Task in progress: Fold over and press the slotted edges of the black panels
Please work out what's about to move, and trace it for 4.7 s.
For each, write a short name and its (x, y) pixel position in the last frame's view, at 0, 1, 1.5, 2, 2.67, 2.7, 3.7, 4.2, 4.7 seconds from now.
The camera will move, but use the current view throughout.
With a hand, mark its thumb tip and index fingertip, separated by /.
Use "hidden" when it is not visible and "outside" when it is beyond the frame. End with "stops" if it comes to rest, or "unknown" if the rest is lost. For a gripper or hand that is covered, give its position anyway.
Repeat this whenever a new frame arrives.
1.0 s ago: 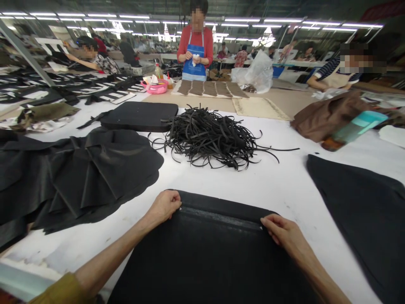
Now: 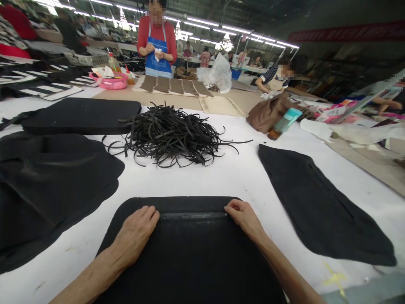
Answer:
black slotted fabric panel: (192, 255) (191, 256) (184, 257) (180, 257) (179, 258) (178, 259) (179, 255) (179, 262) (183, 259)
left hand: (144, 224)/(157, 220) (144, 229)/(161, 213) (152, 238)/(172, 211) (158, 248)/(182, 211) (114, 231)/(132, 212) (113, 229)/(132, 210) (182, 260)/(191, 240) (182, 243)/(193, 230) (200, 225)/(207, 227)
right hand: (226, 208)/(228, 214) (228, 209)/(233, 212) (214, 217)/(203, 211) (200, 224)/(187, 213) (232, 220)/(224, 219) (232, 218)/(225, 220) (188, 206)/(187, 201) (202, 198)/(195, 195) (209, 204)/(207, 198)

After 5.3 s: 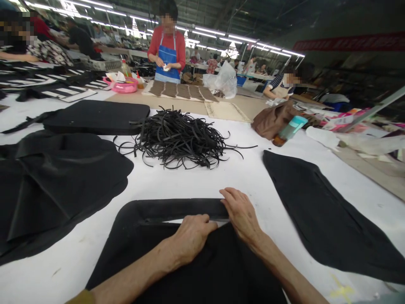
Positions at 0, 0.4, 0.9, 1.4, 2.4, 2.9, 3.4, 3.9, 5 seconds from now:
black slotted fabric panel: (187, 257) (185, 258) (178, 261) (186, 258) (189, 257) (188, 258) (188, 259) stops
left hand: (208, 231)/(214, 234) (199, 228)/(199, 228) (146, 227)/(153, 224) (152, 223)/(160, 217) (176, 224)/(177, 230) (175, 235)/(181, 231) (176, 240)/(183, 230) (173, 235)/(181, 231) (164, 235)/(173, 230)
right hand: (227, 200)/(221, 195) (224, 223)/(216, 224) (223, 224)/(220, 230) (194, 226)/(187, 227) (191, 222)/(188, 228) (192, 231)/(186, 228) (195, 231)/(187, 226) (210, 235)/(203, 231) (247, 240)/(230, 227)

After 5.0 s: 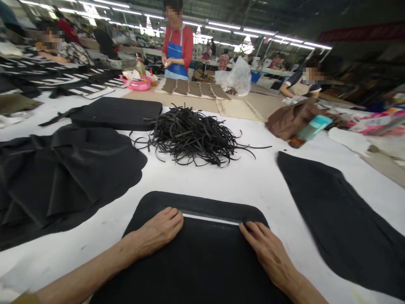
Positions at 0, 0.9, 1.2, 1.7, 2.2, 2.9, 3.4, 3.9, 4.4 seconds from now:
black slotted fabric panel: (199, 253) (189, 253) (188, 252) (188, 248) (188, 248) (193, 251) (191, 248) (189, 246) (187, 245)
left hand: (175, 226)/(183, 223) (148, 218)/(158, 214) (146, 225)/(163, 210) (148, 217)/(161, 207) (147, 218)/(162, 206) (159, 217)/(173, 211) (159, 225)/(172, 219) (160, 206)/(167, 208) (166, 205)/(168, 208)
right hand: (256, 240)/(239, 226) (251, 235)/(242, 222) (186, 228)/(172, 223) (175, 221)/(162, 213) (172, 226)/(161, 210) (179, 220)/(165, 218) (204, 224)/(195, 222) (177, 209)/(173, 209) (176, 202)/(174, 207)

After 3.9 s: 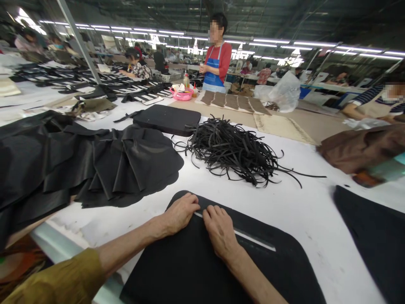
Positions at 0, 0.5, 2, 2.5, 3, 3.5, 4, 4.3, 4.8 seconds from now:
left hand: (194, 210)/(200, 214) (200, 211)/(200, 214) (201, 205)/(201, 210) (199, 205)/(199, 206) (206, 222)/(222, 218) (206, 230)/(230, 221) (194, 216)/(204, 212) (196, 214)/(204, 209) (219, 244)/(237, 228)
right hand: (208, 218)/(205, 217) (209, 211)/(207, 215) (248, 226)/(246, 233) (248, 225)/(246, 231) (250, 226)/(246, 230) (248, 225)/(246, 230) (249, 227)/(248, 231) (248, 226)/(245, 230) (249, 232)/(245, 223)

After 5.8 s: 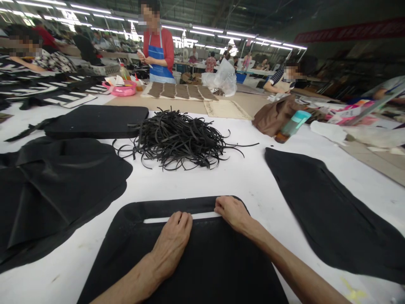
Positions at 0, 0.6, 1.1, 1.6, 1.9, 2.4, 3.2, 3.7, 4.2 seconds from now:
left hand: (179, 230)/(191, 216) (186, 229)/(198, 213) (194, 232)/(209, 212) (196, 233)/(214, 212) (198, 233)/(217, 210) (196, 235)/(219, 210) (196, 238)/(221, 210) (190, 224)/(201, 211) (154, 258)/(162, 232)
right hand: (218, 209)/(219, 212) (219, 210)/(219, 212) (219, 210)/(218, 211) (223, 203)/(223, 205) (221, 213)/(222, 210) (225, 210)/(227, 208) (229, 206)/(229, 207) (222, 207)/(227, 210) (200, 215)/(196, 218)

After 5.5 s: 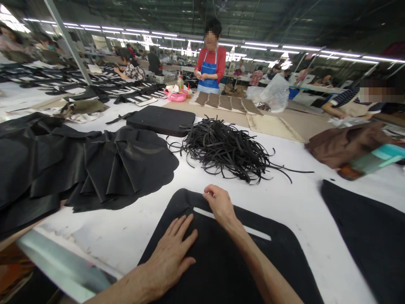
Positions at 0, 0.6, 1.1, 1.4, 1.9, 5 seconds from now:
black slotted fabric panel: (220, 256) (221, 258) (221, 258) (221, 258) (221, 258) outside
left hand: (186, 261)/(199, 233) (195, 235)/(195, 203) (195, 241)/(190, 199) (194, 243)/(188, 199) (191, 235)/(187, 199) unknown
right hand: (208, 193)/(205, 193) (202, 245)/(210, 215) (192, 230)/(197, 208) (191, 228)/(197, 205) (242, 246)/(247, 220) outside

